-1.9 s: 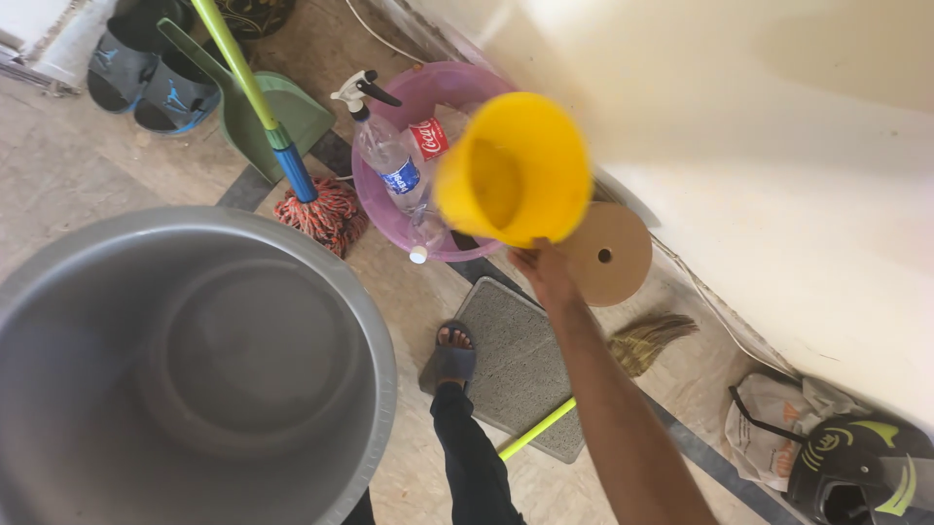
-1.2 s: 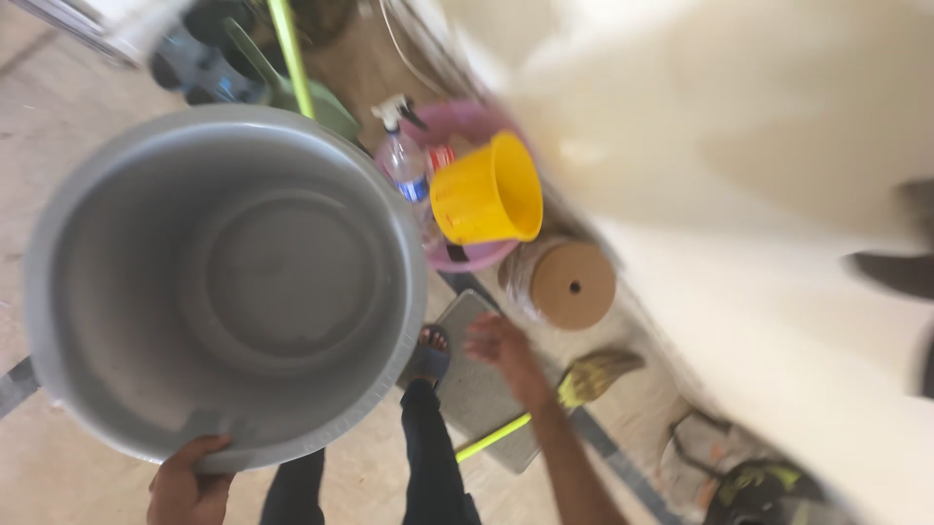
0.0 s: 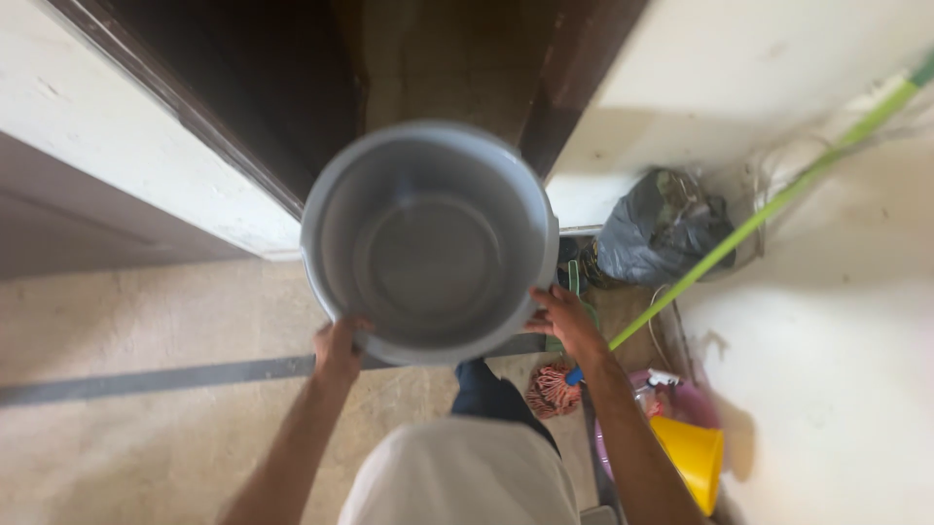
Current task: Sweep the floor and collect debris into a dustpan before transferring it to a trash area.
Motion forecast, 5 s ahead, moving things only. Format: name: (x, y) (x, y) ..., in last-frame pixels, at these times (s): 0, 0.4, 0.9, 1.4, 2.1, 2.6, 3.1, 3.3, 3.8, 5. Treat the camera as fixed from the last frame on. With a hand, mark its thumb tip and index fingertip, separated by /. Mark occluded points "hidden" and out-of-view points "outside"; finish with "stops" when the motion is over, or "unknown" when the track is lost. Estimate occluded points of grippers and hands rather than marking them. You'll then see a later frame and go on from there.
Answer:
grey plastic basin: (429, 244) (407, 139) (407, 67) (391, 97) (508, 251) (650, 226) (654, 195) (637, 193) (640, 205) (425, 49)
left hand: (364, 324)/(359, 317) (360, 225)/(362, 206) (371, 105)/(359, 116) (367, 156)/(368, 157) (425, 258)/(421, 256) (559, 197)/(555, 194) (573, 184)/(559, 185) (559, 189)/(537, 191) (539, 201)/(534, 202) (355, 93)/(360, 91)
right hand: (536, 289)/(530, 286) (524, 158)/(517, 166) (648, 116)/(648, 121) (748, 156)/(743, 160) (776, 246)/(771, 241) outside outside outside outside (454, 82)/(463, 100)

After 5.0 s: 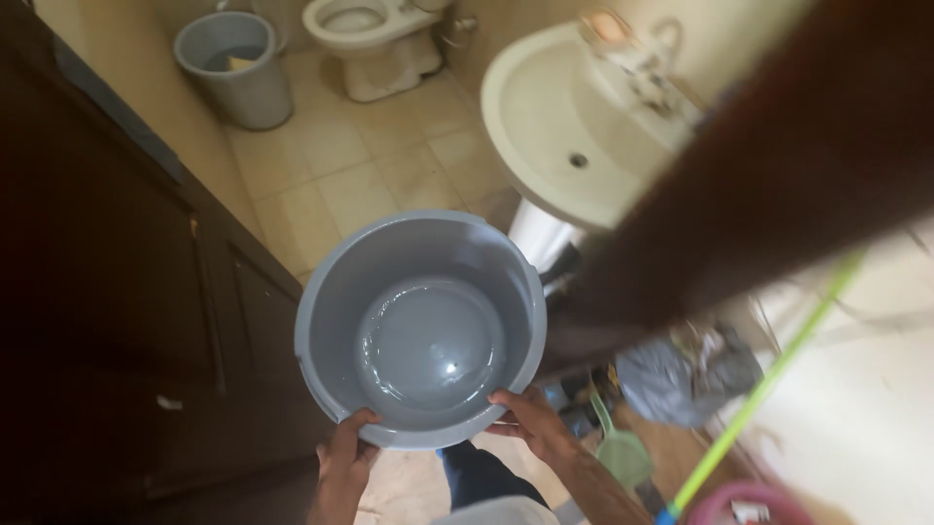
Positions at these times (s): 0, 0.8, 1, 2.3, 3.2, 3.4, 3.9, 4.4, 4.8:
grey plastic basin: (420, 330) (326, 151) (309, 136) (268, 143) (259, 108) (259, 108) (259, 108) (259, 108) hidden
left hand: (371, 430)/(372, 417) (301, 209)/(304, 216) (287, 174)/(285, 179) (249, 176)/(244, 182) (218, 43)/(203, 35) (222, 23)/(212, 13) (257, 8)/outside (363, 53)/(382, 40) (409, 132)/(434, 127)
right hand: (491, 396)/(493, 388) (379, 149)/(379, 159) (365, 102)/(368, 116) (309, 132)/(313, 142) (338, 55)/(342, 54) (344, 24)/(348, 22) (348, 17)/(361, 21) (375, 164)/(390, 173) (362, 267)/(372, 284)

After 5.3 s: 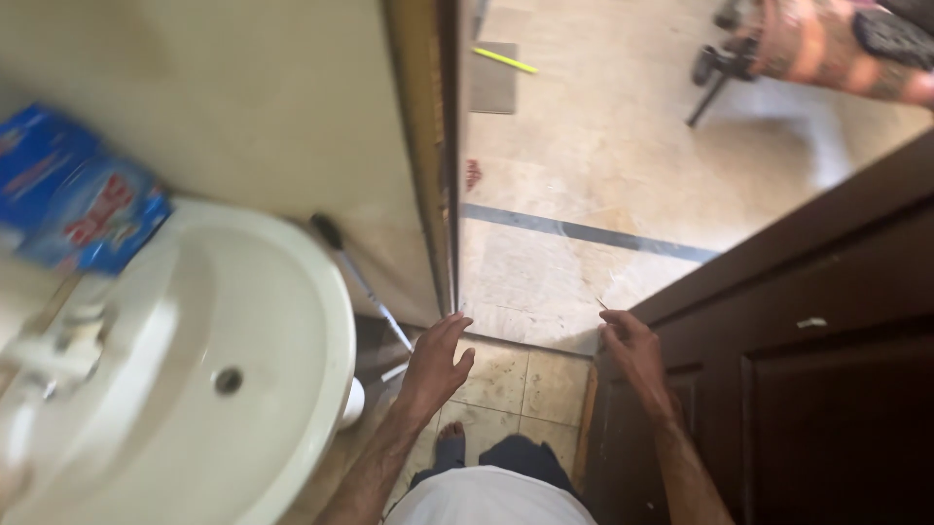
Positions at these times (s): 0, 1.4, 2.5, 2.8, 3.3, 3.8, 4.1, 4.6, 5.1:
round brown plastic stool: hidden (417, 57) (417, 57) (417, 57) (414, 62) (428, 51) outside outside (558, 14)
left hand: (471, 350)/(467, 320) (521, 125)/(509, 116) outside (462, 3)/(454, 4) (425, 66)/(414, 65) (438, 48)/(427, 56) outside/(465, 3) outside (559, 9)/(562, 18)
right hand: (602, 327)/(602, 313) (646, 94)/(641, 93) outside outside outside/(501, 3) outside outside outside outside

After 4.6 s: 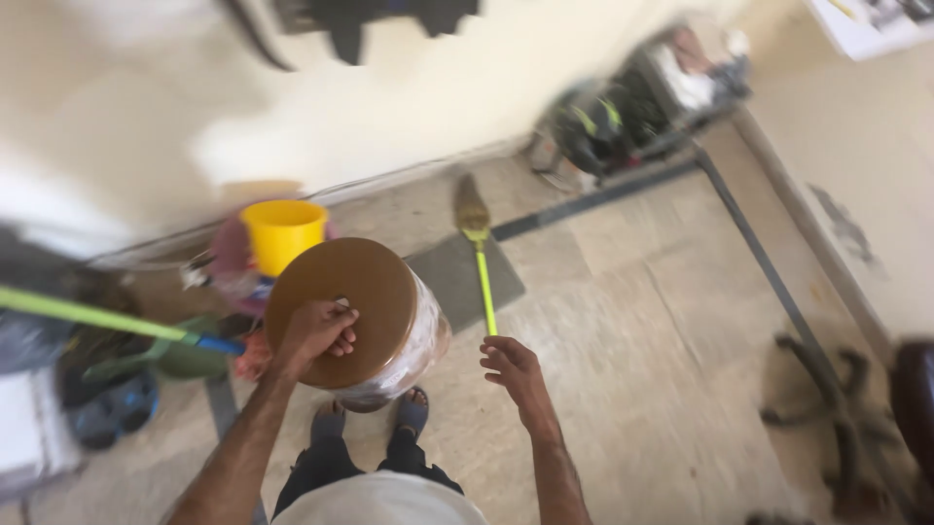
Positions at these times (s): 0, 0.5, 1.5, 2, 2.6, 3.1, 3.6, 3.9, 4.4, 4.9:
round brown plastic stool: (355, 319) outside outside outside outside outside outside outside outside outside
left hand: (352, 313)/(354, 324) outside outside outside outside outside outside outside outside outside
right hand: (493, 350)/(486, 341) (307, 405)/(304, 399) outside outside outside outside outside outside outside outside

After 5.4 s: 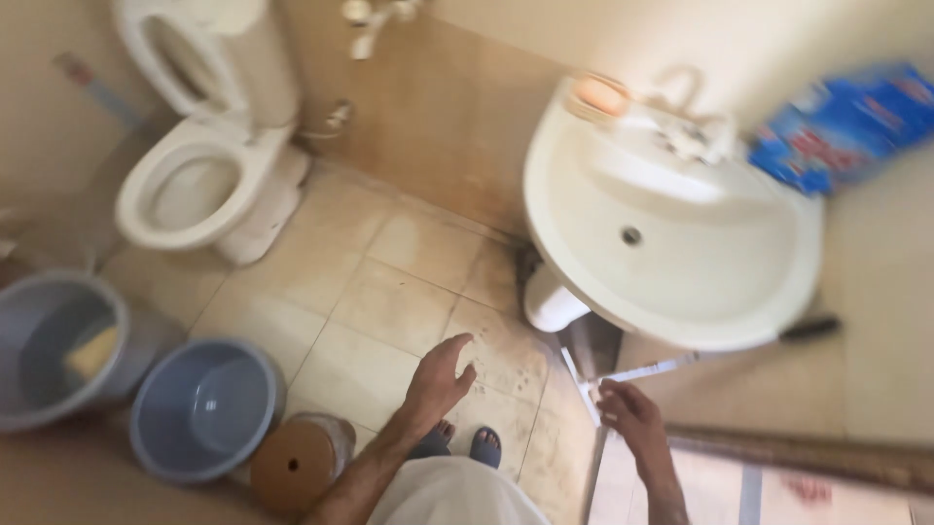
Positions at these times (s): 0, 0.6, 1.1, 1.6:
left hand: (471, 368)/(466, 336) (594, 394)/(623, 353) outside outside
right hand: (610, 400)/(604, 388) outside outside outside

